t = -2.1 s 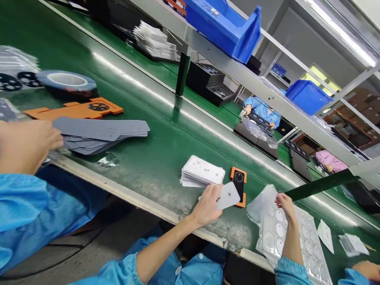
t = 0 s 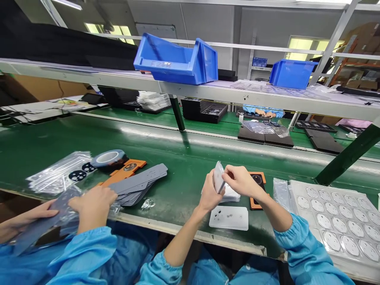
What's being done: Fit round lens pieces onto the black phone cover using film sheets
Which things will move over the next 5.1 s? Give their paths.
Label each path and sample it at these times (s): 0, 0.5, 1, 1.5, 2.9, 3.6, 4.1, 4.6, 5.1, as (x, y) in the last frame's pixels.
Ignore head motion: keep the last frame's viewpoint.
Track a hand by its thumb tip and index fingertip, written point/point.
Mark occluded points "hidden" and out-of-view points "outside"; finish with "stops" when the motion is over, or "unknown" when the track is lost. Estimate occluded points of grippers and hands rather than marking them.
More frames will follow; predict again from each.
second bunch of white phone covers: (218, 177) (230, 201) (229, 201) (227, 198) (236, 195) (237, 197) (231, 201) stops
clear plastic sleeve: hidden hidden (215, 200) (190, 203) (162, 208) (133, 220) (194, 187) (274, 195) (249, 199)
left hand: (224, 187)/(216, 169) (237, 206)/(222, 191) (237, 207)/(221, 192) (238, 208)/(219, 190) (239, 210)/(221, 189) (238, 211)/(226, 191) (238, 208)/(224, 190) (238, 205)/(226, 190) (238, 208)/(226, 191)
right hand: (224, 175)/(229, 181) (234, 207)/(240, 213) (232, 205)/(241, 212) (227, 199)/(237, 206) (235, 189)/(245, 196) (236, 184)/(246, 193) (289, 162)/(293, 169) (282, 181)/(289, 184) (281, 174)/(283, 175)

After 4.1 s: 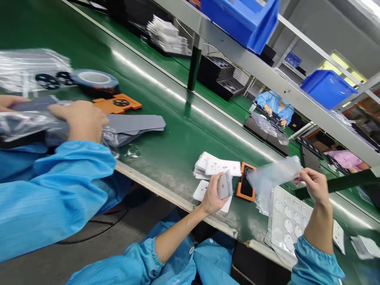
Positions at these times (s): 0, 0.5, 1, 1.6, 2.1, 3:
clear plastic sleeve: (274, 174) (278, 199) (260, 194) stops
clear plastic sleeve: hidden hidden hidden (229, 183) (229, 180) (236, 176)
right hand: (297, 175)/(296, 182) (271, 185)/(276, 191) (274, 180)/(275, 181) (235, 191)/(237, 202) (239, 187)/(243, 197) (263, 183)/(260, 174)

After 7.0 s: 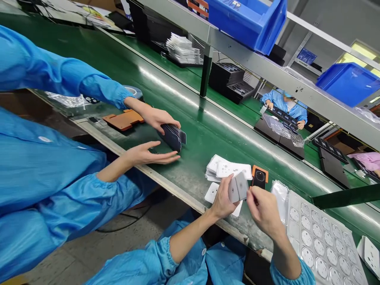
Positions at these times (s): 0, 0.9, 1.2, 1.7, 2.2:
second bunch of white phone covers: (237, 188) (234, 188) (232, 189) (232, 199) (225, 198)
clear plastic sleeve: (241, 185) (263, 171) (300, 172) (280, 202) (281, 199)
left hand: (240, 196)/(233, 174) (240, 196)/(231, 174) (239, 195)/(233, 176) (234, 217)/(245, 202) (230, 216)/(239, 198)
right hand: (245, 193)/(248, 205) (284, 176)/(283, 188) (320, 186)/(315, 186) (292, 186)/(293, 191) (294, 191)/(295, 194)

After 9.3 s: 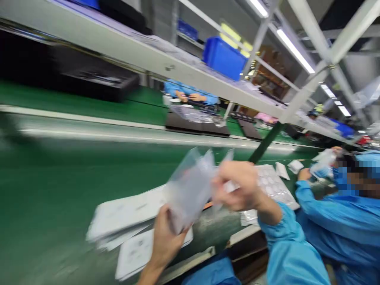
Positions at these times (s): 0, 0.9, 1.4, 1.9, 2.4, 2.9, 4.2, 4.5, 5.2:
third bunch of white phone covers: (180, 204) hidden hidden hidden (200, 202) (216, 213) (208, 200) (212, 212) (211, 214)
bunch of clear plastic sleeves: (195, 184) (222, 223) (221, 194) (221, 183) (219, 194) hidden (231, 175) stops
clear plastic sleeve: hidden hidden hidden hidden hidden hidden (215, 191) (218, 207) (256, 189)
right hand: (214, 189)/(215, 197) (232, 220)/(237, 218) (225, 180)/(229, 182) (229, 189)/(230, 192) (234, 181)/(236, 186) unknown

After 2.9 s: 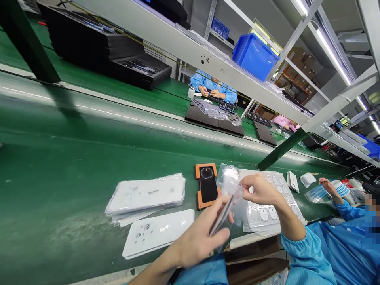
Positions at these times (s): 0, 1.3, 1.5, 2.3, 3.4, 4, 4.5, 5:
third bunch of white phone covers: (223, 215) (216, 199) (217, 212) (215, 213) (159, 230) (166, 228) (172, 226) (162, 234)
clear plastic sleeve: hidden (224, 191) (225, 208) (275, 203) (230, 185) (229, 185) (231, 189) (233, 191)
left hand: (228, 233)/(234, 202) (228, 204)/(220, 190) (224, 216)/(217, 196) (230, 217)/(220, 197) (177, 243)/(184, 214) unknown

